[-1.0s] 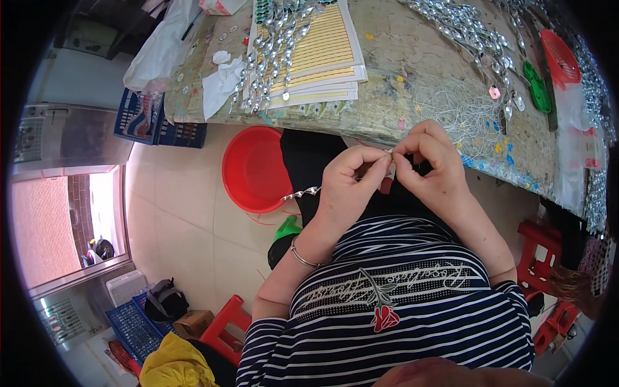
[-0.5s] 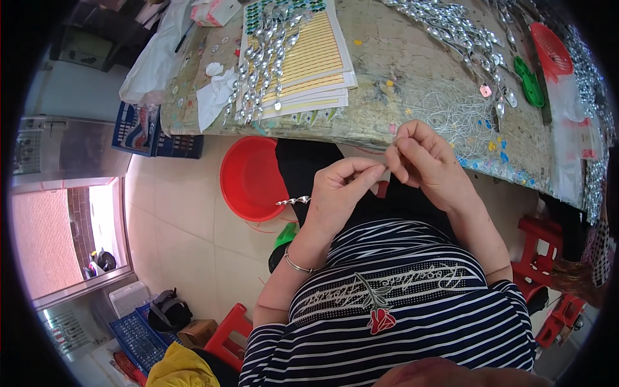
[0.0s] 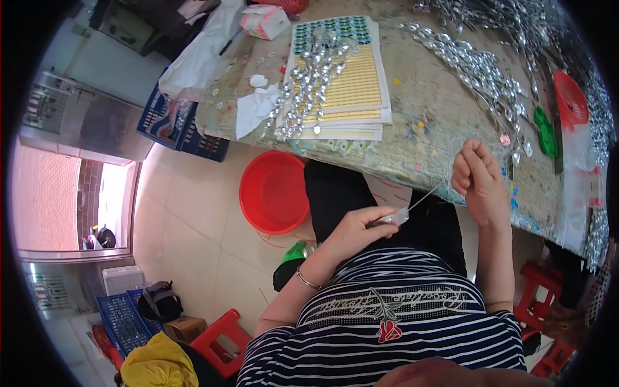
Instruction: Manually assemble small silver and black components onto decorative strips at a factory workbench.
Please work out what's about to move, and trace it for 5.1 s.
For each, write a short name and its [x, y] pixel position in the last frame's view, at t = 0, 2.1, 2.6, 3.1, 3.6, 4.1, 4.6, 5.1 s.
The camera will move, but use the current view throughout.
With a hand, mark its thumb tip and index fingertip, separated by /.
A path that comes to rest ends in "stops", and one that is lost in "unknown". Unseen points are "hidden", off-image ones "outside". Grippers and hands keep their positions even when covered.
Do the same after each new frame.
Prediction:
twisted silver strip: [385, 220] [341, 80] [344, 77] [362, 76] [354, 67] [357, 64] [356, 66] [369, 66]
left hand: [393, 227]/[400, 214] [301, 173]/[303, 163] [294, 142]/[292, 129] [309, 109]/[303, 90] [303, 105]/[300, 90] [289, 98]/[287, 85] [273, 97]/[272, 86] [276, 96]/[276, 82]
right hand: [467, 147]/[464, 151] [354, 104]/[330, 88] [347, 107]/[327, 92] [358, 103]/[332, 86] [351, 93]/[324, 81] [360, 96]/[337, 85] [339, 96]/[314, 89] [340, 96]/[326, 93]

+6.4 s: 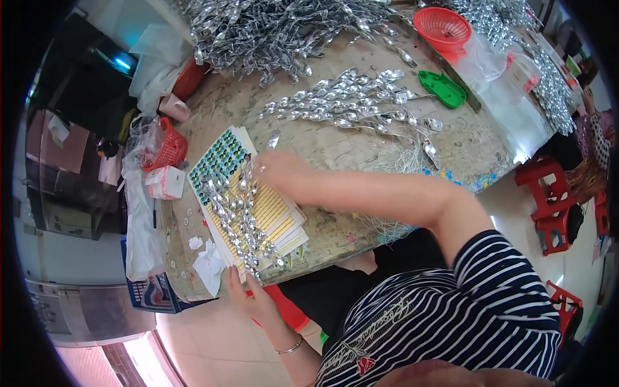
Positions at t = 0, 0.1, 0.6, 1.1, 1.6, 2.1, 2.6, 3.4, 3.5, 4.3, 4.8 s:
twisted silver strip: [372, 34] [372, 34] [400, 50] [361, 234] [292, 297] [309, 262] [323, 264] [318, 260] [318, 260] [321, 263] [323, 264]
thin silver string: hidden hidden hidden hidden hidden [364, 214] [348, 218] [334, 233] [334, 234] [340, 244] [338, 243]
left hand: [248, 276]/[235, 267] [254, 283]/[242, 274] [309, 272]/[306, 263] [299, 262]/[301, 224] [241, 275]/[235, 250] [311, 260]/[316, 245] [337, 259]/[335, 243] [341, 262]/[320, 232] [339, 261]/[320, 234] [341, 264]/[322, 240] [345, 267]/[328, 241]
right hand: [271, 178]/[265, 176] [322, 140]/[319, 133] [412, 83]/[411, 89] [349, 244]/[339, 238] [372, 210]/[367, 202] [357, 205]/[356, 199] [353, 195]/[348, 198] [342, 236]/[335, 222] [344, 238]/[335, 223] [346, 245]/[328, 219] [346, 247]/[324, 215]

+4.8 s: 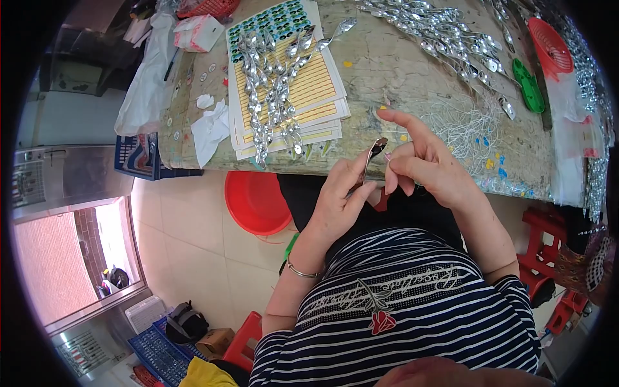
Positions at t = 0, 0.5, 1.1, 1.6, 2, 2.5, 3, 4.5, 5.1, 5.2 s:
twisted silver strip: [366, 169] [366, 171] [372, 177] [377, 174] [297, 237] [380, 177] [328, 183] [301, 213] stops
thin silver string: [386, 155] [386, 154] [390, 160] [390, 163] [384, 167] [386, 163] [371, 157] [389, 167] [376, 175] [374, 176]
left hand: [373, 187]/[369, 149] [373, 190]/[369, 152] [375, 193]/[378, 159] [376, 193]/[383, 161] [372, 193]/[382, 164] [373, 182]/[379, 168] [326, 172]/[332, 168] [371, 187]/[379, 181] stops
right hand: [397, 163]/[382, 118] [397, 161]/[381, 120] [396, 160]/[382, 123] [396, 167]/[385, 129] [391, 164]/[391, 161] [370, 161]/[378, 165] [407, 150]/[406, 147] [408, 132]/[399, 139] [381, 171]/[379, 170] [380, 173]/[377, 172]

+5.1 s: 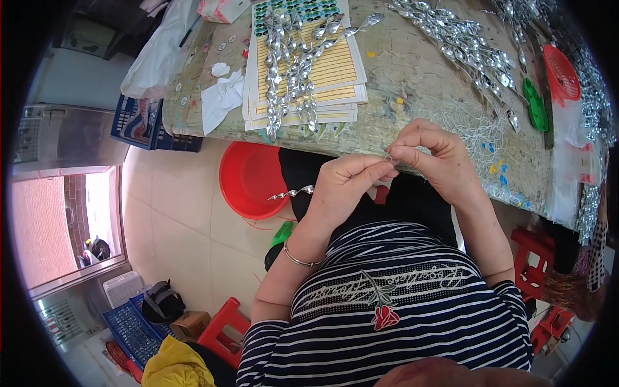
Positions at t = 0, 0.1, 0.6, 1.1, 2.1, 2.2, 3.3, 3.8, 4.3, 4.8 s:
thin silver string: [391, 158] [388, 159] [386, 152] [390, 158] [403, 148] [392, 151] [399, 160] [384, 157] [386, 158] [395, 151]
left hand: [384, 168]/[390, 164] [384, 170]/[390, 168] [380, 163]/[384, 156] [380, 168]/[384, 162] [374, 165]/[377, 159] [376, 165]/[379, 159] [382, 167]/[383, 169] stops
right hand: [397, 154]/[395, 153] [396, 156]/[393, 154] [395, 149]/[394, 152] [400, 161]/[390, 151] [420, 139]/[411, 153] [410, 151]/[405, 161] [386, 153]/[384, 156] [395, 162]/[392, 157] [394, 160]/[397, 157] [406, 139]/[401, 144]

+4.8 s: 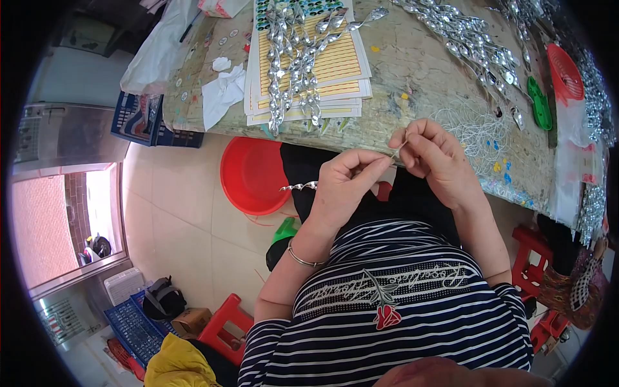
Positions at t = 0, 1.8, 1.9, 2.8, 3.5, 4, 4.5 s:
twisted silver strip: hidden [493, 50] [492, 51] [405, 122] [383, 133] [372, 134] [404, 100]
thin silver string: hidden hidden hidden [469, 102] [422, 118] [392, 134] [453, 92]
left hand: [383, 165]/[387, 161] [301, 32]/[286, 14] [313, 30]/[298, 12] [411, 127]/[414, 113] [389, 138]/[392, 121] [377, 134]/[380, 115] [407, 105]/[408, 93]
right hand: [411, 136]/[405, 140] [563, 85]/[553, 83] [567, 88]/[557, 86] [468, 87]/[469, 89] [446, 111]/[446, 113] [406, 139]/[404, 132] [463, 93]/[461, 90]

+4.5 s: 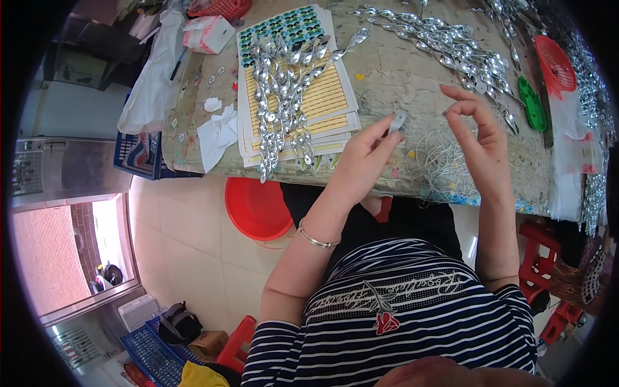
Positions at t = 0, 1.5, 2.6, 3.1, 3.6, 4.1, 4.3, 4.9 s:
twisted silver strip: [393, 130] [369, 146] [378, 157] [357, 192] [306, 228] [329, 214] [294, 239] [299, 230]
thin silver string: [440, 120] [390, 134] [389, 141] [396, 160] [381, 176] [394, 175] [391, 183] [397, 178]
left hand: [395, 136]/[396, 121] [378, 151]/[374, 125] [385, 167]/[382, 136] [382, 189]/[388, 163] [376, 184]/[380, 179] [335, 200]/[342, 194] [364, 196]/[372, 189] [367, 197]/[372, 193]
right hand: [450, 120]/[448, 116] [404, 146]/[406, 145] [394, 150]/[398, 145] [397, 151]/[394, 152] [381, 177]/[380, 174] [450, 157]/[449, 158] [413, 182]/[412, 181] [426, 166]/[426, 166]

